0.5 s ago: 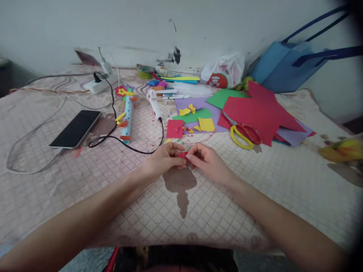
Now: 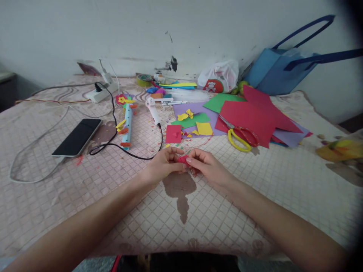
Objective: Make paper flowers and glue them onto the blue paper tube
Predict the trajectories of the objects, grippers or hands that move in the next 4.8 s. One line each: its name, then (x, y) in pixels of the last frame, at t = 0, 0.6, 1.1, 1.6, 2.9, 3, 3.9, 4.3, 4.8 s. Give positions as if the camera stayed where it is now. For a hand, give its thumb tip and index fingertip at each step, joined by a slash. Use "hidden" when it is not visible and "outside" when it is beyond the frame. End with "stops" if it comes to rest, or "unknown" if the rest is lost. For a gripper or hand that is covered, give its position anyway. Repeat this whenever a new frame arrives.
small folded red paper: (183, 159) (186, 158) (185, 160) (185, 159) (186, 160) (186, 160) (188, 168) stops
left hand: (189, 167)/(184, 154) (189, 162)/(184, 155) (187, 154)/(184, 156) (189, 160)/(184, 162) (188, 156)/(186, 163) (189, 156)/(185, 163) (185, 171)/(187, 169) (182, 169)/(187, 164) (184, 169)/(188, 170)
right hand: (185, 159)/(191, 164) (189, 157)/(192, 161) (188, 160)/(192, 164) (187, 160)/(190, 164) (189, 159)/(193, 163) (188, 159)/(192, 164) (192, 166)/(195, 170) (198, 168)/(193, 163) (198, 169)/(197, 170)

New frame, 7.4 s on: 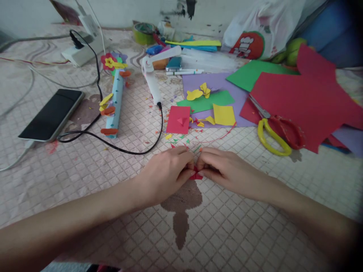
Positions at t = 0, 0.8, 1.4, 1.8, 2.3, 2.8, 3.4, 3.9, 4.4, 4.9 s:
right hand: (200, 171)/(205, 174) (199, 172)/(203, 173) (201, 174)/(200, 173) (202, 172)/(201, 173) (204, 174)/(201, 174) (208, 180)/(199, 183) (210, 186)/(196, 185) (211, 187)/(196, 182) (211, 188)/(197, 183) (209, 191)/(195, 184)

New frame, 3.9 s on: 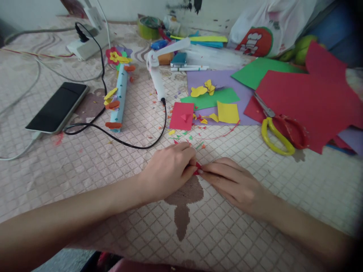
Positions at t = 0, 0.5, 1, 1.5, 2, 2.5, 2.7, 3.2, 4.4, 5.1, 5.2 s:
left hand: (193, 166)/(191, 168) (193, 166)/(190, 168) (192, 165)/(191, 167) (191, 168)/(193, 160) (194, 165)/(192, 156) (188, 177)/(193, 178) (189, 197)/(191, 196) (181, 189)/(186, 192) (185, 200)/(193, 193) (182, 193)/(191, 190) (181, 192)/(191, 189)
right hand: (213, 183)/(198, 177) (213, 183)/(199, 178) (210, 186)/(197, 179) (210, 186)/(198, 181) (210, 185)/(198, 180) (210, 186)/(197, 181) (209, 187)/(196, 182) (210, 185)/(196, 179) (205, 168)/(205, 172) (204, 167)/(203, 171) (205, 167)/(202, 169)

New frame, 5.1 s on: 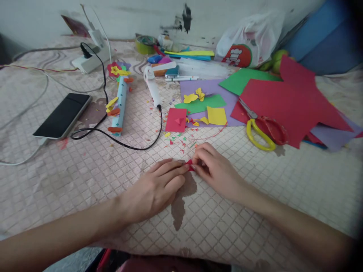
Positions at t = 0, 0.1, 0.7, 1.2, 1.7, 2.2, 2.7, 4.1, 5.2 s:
small folded red paper: (189, 164) (189, 165) (184, 159) (183, 160) (192, 154) (197, 149) (195, 153) (182, 155) (187, 150)
left hand: (177, 188)/(185, 185) (176, 187)/(185, 183) (171, 171)/(181, 163) (178, 150)/(179, 146) (182, 165)/(182, 167) (191, 144)/(190, 138) (196, 158)/(189, 161) (186, 147)/(185, 146) (190, 157)/(186, 147)
right hand: (197, 165)/(196, 168) (197, 164)/(195, 166) (194, 166)/(194, 160) (192, 161)/(192, 157) (195, 157)/(201, 156) (200, 153)/(205, 152) (197, 157)/(203, 162) (194, 158)/(185, 159) (196, 154)/(193, 156)

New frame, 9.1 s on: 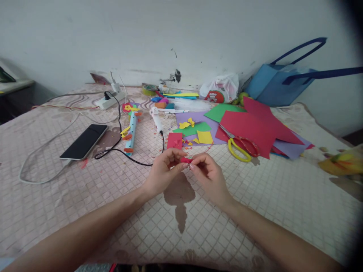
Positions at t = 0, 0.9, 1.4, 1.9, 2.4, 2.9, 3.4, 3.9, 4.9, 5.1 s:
left hand: (189, 164)/(185, 157) (187, 163)/(186, 159) (185, 161)/(183, 159) (185, 163)/(185, 163) (189, 167)/(187, 167) (187, 164)/(185, 166) (187, 164)/(185, 161) stops

